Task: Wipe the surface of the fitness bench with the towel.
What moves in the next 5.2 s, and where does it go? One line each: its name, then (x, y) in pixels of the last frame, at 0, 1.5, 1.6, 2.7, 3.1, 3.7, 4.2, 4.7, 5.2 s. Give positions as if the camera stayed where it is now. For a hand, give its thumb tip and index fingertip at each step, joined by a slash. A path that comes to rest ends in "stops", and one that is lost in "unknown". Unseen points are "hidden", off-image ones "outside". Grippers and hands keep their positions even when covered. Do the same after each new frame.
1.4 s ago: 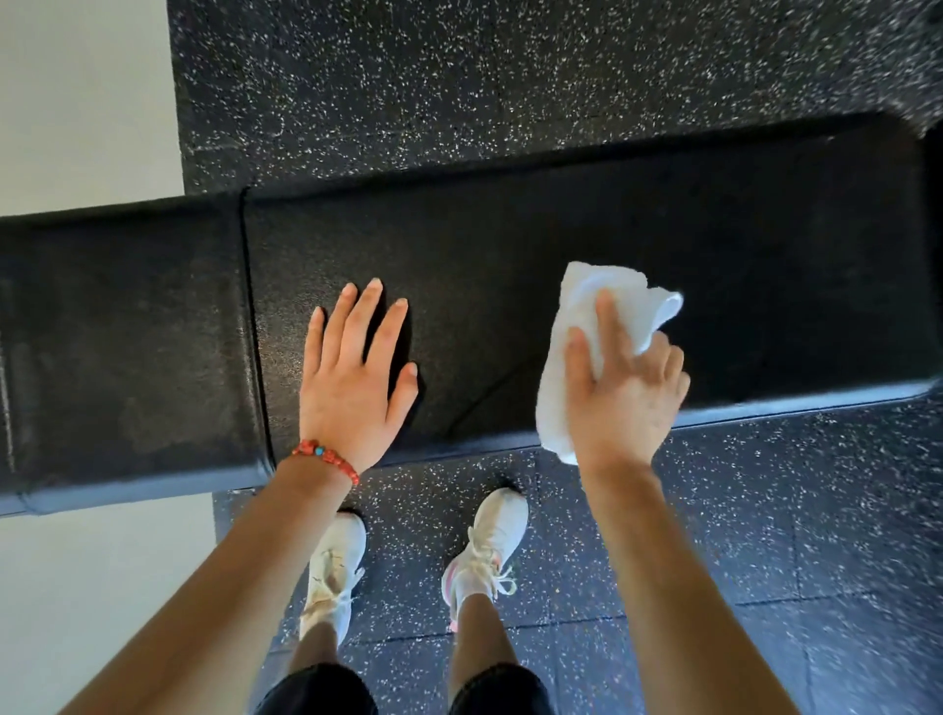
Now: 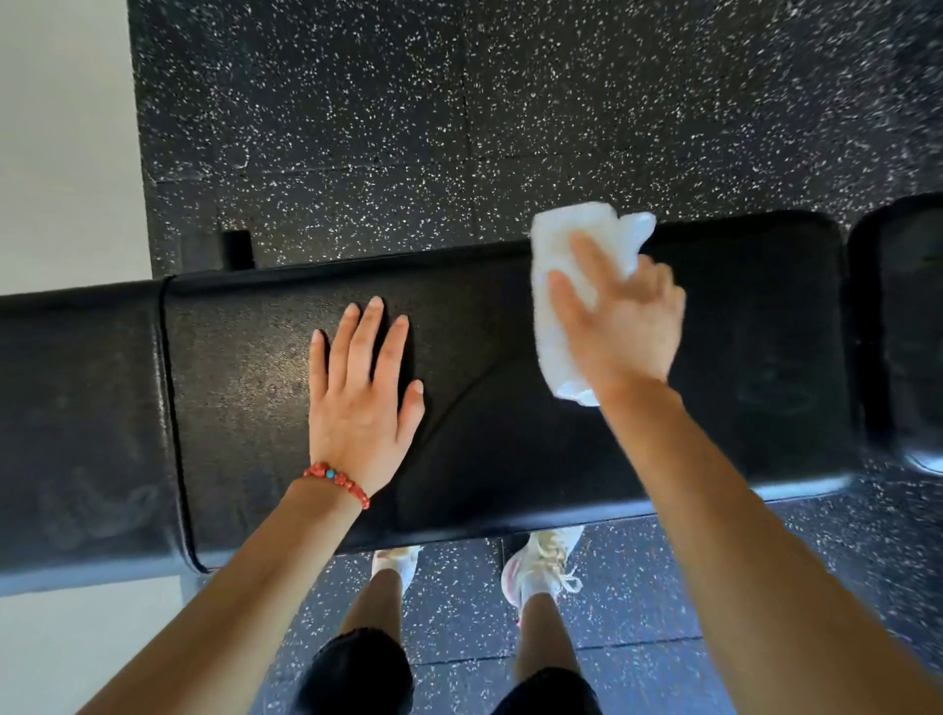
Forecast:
white towel: (579, 299) (548, 404) (608, 404) (784, 428) (758, 388) (751, 264) (818, 366) outside (933, 303)
left hand: (410, 373)/(392, 319) (465, 386)/(459, 331) (470, 391)/(466, 336) (619, 388)/(630, 333) (645, 361)/(640, 302) (642, 360)/(639, 302) (685, 344)/(672, 288) (821, 324)/(802, 267) (826, 314)/(811, 255)
right hand: (563, 272)/(586, 247) (542, 385)/(562, 356) (597, 383)/(626, 356) (768, 392)/(820, 381) (742, 355)/(778, 332) (739, 233)/(761, 205) (817, 337)/(826, 313) (923, 349)/outside (915, 289)/outside

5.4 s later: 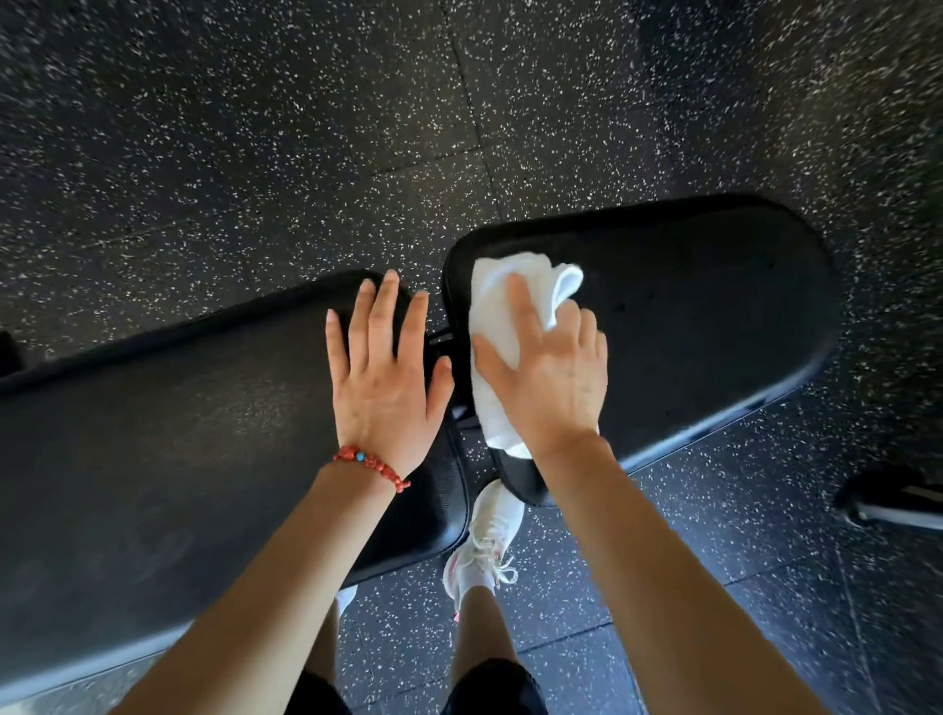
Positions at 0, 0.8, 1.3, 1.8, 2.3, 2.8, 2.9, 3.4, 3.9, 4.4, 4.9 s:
white towel: (513, 345) (605, 287) (683, 281) (670, 371) (611, 383) (742, 401) (697, 430) (802, 322) (719, 292) (775, 415) outside
left hand: (435, 349)/(410, 294) (509, 355)/(491, 296) (532, 359)/(516, 300) (538, 360)/(527, 300) (527, 357)/(533, 303) (594, 367)/(604, 308) (611, 363)/(618, 303) (618, 362)/(618, 302) (623, 361)/(608, 304) (668, 368)/(637, 304) outside/(907, 444)
right hand: (481, 327)/(520, 284) (594, 268)/(614, 229) (673, 261)/(688, 224) (656, 349)/(685, 323) (605, 359)/(640, 343) (749, 374)/(800, 384) (694, 397)/(740, 403) (808, 282)/(861, 270) (695, 278)/(733, 244) (787, 378)/(806, 354) outside

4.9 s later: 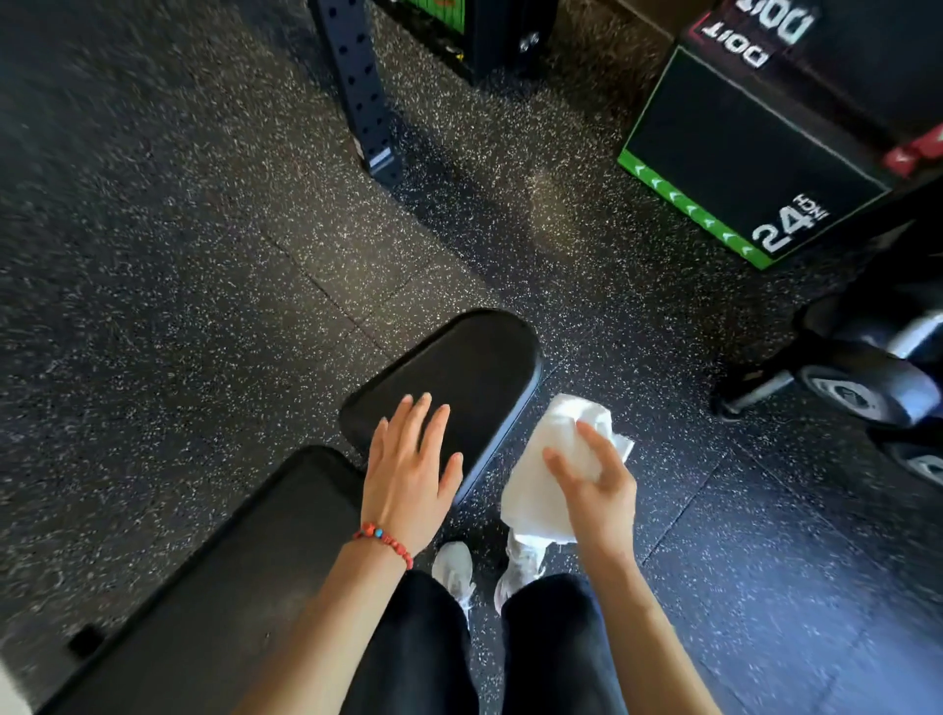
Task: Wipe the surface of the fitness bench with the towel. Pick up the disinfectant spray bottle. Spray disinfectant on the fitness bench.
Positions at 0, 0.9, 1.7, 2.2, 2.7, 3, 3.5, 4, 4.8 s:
white towel: (558, 469) outside outside outside outside outside outside outside outside
left hand: (453, 450)/(439, 419) (892, 277)/(826, 254) outside outside outside outside outside outside outside
right hand: (548, 446)/(572, 418) outside outside outside outside outside outside outside outside

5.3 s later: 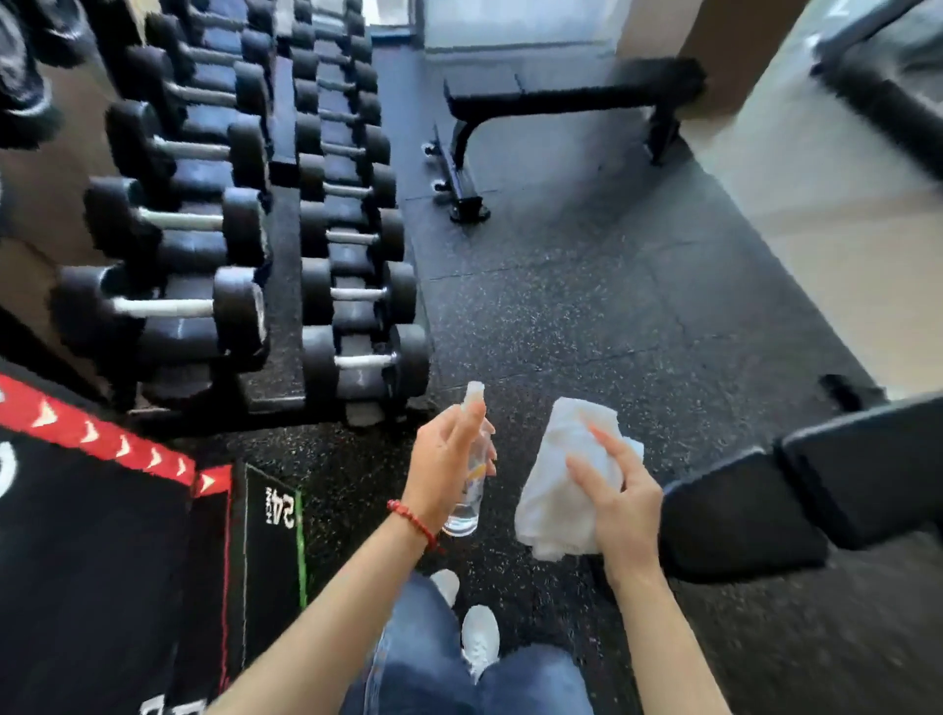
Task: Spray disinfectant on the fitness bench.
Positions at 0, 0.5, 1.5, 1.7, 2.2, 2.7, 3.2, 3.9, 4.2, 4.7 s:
white towel: (569, 478) (721, 593) outside outside outside outside outside outside outside outside
small clear spray bottle: (467, 464) (635, 509) (800, 616) (786, 599) (808, 564) outside outside outside outside outside
left hand: (484, 400)/(491, 437) (718, 453)/(667, 503) (834, 550)/(835, 603) (806, 533)/(819, 586) (824, 506)/(830, 553) outside outside outside outside outside
right hand: (567, 455)/(587, 424) (731, 563)/(762, 557) outside outside outside outside outside outside outside outside

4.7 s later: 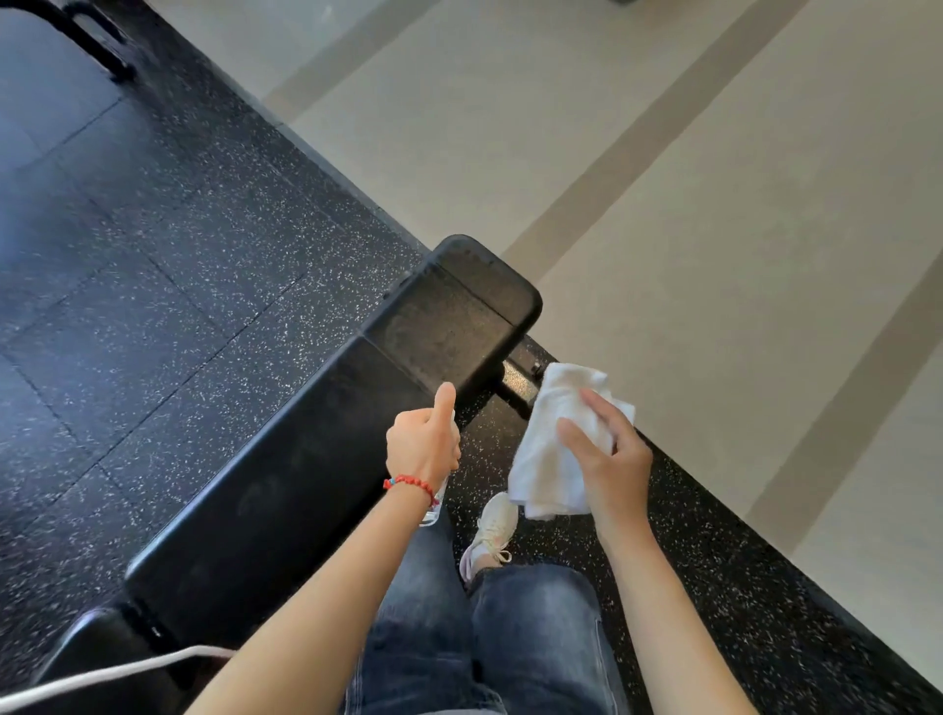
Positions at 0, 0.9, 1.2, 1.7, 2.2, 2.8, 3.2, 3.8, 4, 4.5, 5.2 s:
white towel: (561, 439) (715, 236) (821, 175) (909, 58) outside outside outside outside outside outside outside
small clear spray bottle: (442, 466) (567, 209) (670, 170) (766, 84) outside outside outside outside outside outside outside
left hand: (445, 386)/(457, 450) (584, 125)/(577, 206) (670, 103)/(691, 155) (751, 15)/(782, 62) outside outside outside outside outside outside outside
right hand: (558, 419)/(576, 390) (714, 218)/(739, 191) (817, 160)/(839, 133) (901, 41)/(920, 11) outside outside outside outside outside outside outside

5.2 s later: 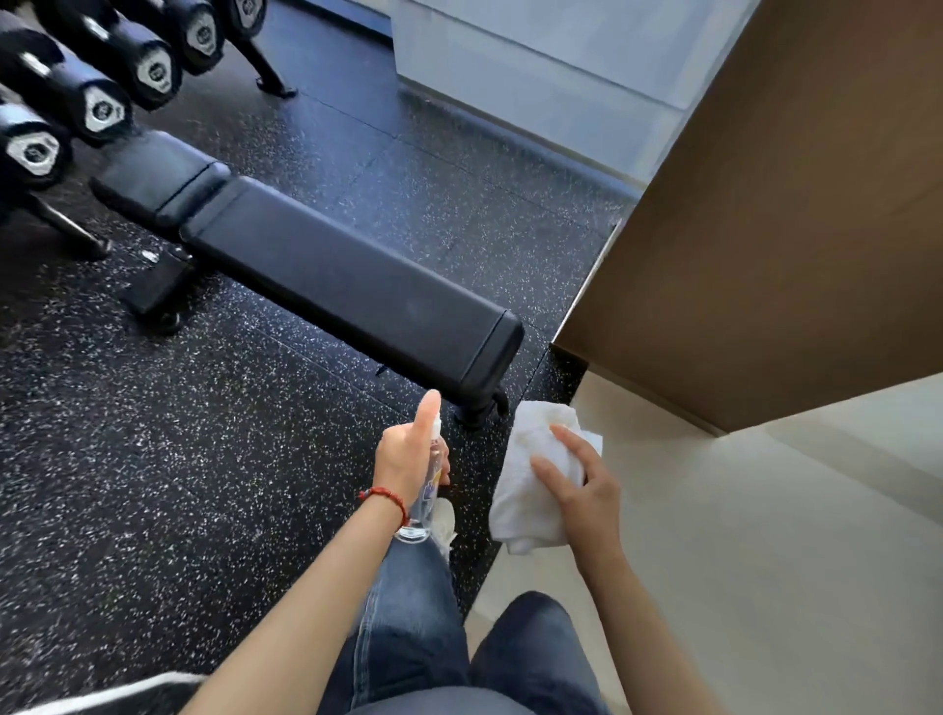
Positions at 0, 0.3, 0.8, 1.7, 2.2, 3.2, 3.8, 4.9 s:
white towel: (536, 475) (517, 391) (514, 312) (396, 230) (295, 183) (178, 89) (63, 85) outside
small clear spray bottle: (424, 478) (412, 408) (420, 343) (300, 270) (213, 244) (94, 135) outside outside
left hand: (434, 393)/(443, 457) (422, 334)/(429, 390) (429, 286)/(436, 333) (305, 232)/(308, 255) (204, 194)/(226, 246) (77, 101)/(102, 132) outside/(11, 110) outside
right hand: (532, 456)/(545, 427) (512, 374)/(526, 351) (510, 301)/(518, 281) (393, 221)/(403, 203) (293, 178)/(299, 158) (171, 84)/(175, 69) (63, 81)/(70, 65) outside

